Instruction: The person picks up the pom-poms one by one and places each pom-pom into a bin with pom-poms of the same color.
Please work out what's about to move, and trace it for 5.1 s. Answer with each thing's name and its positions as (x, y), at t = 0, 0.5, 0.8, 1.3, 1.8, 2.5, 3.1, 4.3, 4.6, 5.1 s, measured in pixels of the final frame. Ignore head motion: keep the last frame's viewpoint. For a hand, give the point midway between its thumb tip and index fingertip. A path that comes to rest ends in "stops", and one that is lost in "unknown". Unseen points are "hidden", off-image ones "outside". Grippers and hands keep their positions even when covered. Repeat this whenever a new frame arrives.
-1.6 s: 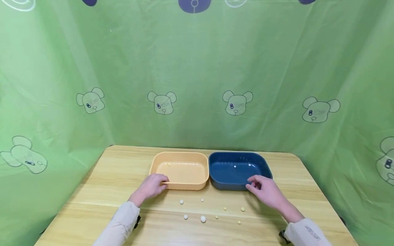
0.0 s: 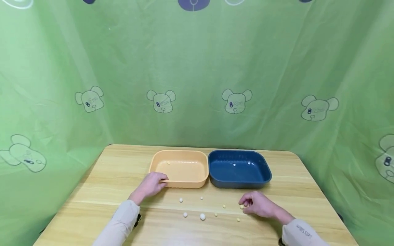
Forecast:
larger yellow pom-pom: (242, 206) (242, 207) (242, 207) (242, 204) (236, 200) (224, 190) (213, 182) (199, 175) (197, 174) (197, 171)
right hand: (250, 207) (249, 207) (250, 207) (249, 204) (244, 199) (232, 191) (221, 183) (208, 174) (207, 173) (206, 171)

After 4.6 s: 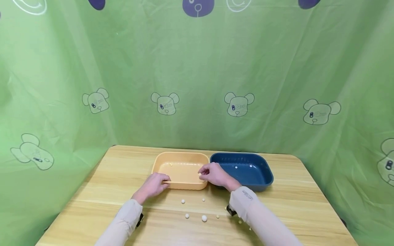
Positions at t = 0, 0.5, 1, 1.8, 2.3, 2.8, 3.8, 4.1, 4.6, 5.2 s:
right hand: (209, 175) (208, 172) (207, 171) (208, 168) (209, 170) (222, 180) (250, 215) (252, 221) stops

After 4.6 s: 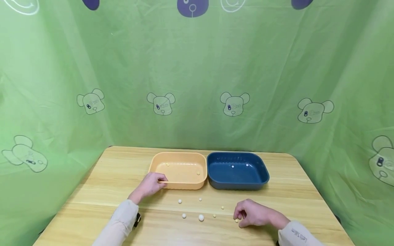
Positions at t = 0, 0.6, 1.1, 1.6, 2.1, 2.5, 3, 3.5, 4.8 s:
small yellow pom-pom: (237, 221) (237, 220) (237, 219) (238, 214) (236, 211) (235, 207) (234, 203) (231, 198) (213, 182)
right hand: (246, 221) (245, 220) (246, 219) (247, 215) (245, 211) (245, 207) (243, 203) (240, 198) (222, 182)

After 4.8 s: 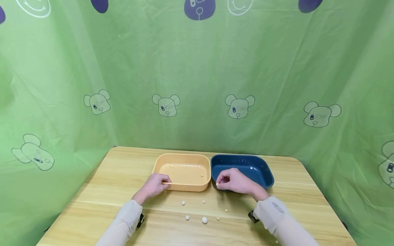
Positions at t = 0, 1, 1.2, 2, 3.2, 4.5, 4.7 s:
small yellow pom-pom: (217, 184) (207, 180) (205, 180) (202, 178) (199, 171) (200, 176) (200, 176)
right hand: (226, 185) (216, 180) (214, 180) (211, 178) (209, 172) (209, 168) (213, 169)

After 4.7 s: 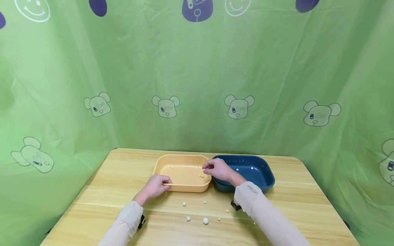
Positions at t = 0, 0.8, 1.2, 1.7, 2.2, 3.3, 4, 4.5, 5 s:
right hand: (213, 169) (230, 186) (238, 196) (240, 207) (239, 210) stops

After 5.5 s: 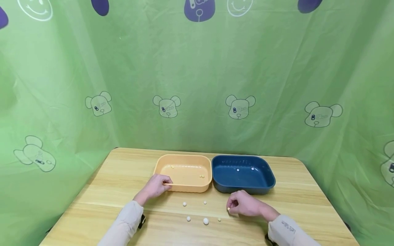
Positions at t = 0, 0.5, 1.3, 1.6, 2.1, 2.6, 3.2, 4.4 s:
small yellow pom-pom: (229, 209) (226, 204) (216, 191) (211, 185) (205, 179) (200, 177) (198, 175) (196, 168)
right hand: (238, 209) (235, 204) (224, 191) (219, 185) (214, 179) (210, 177) (207, 175) (206, 168)

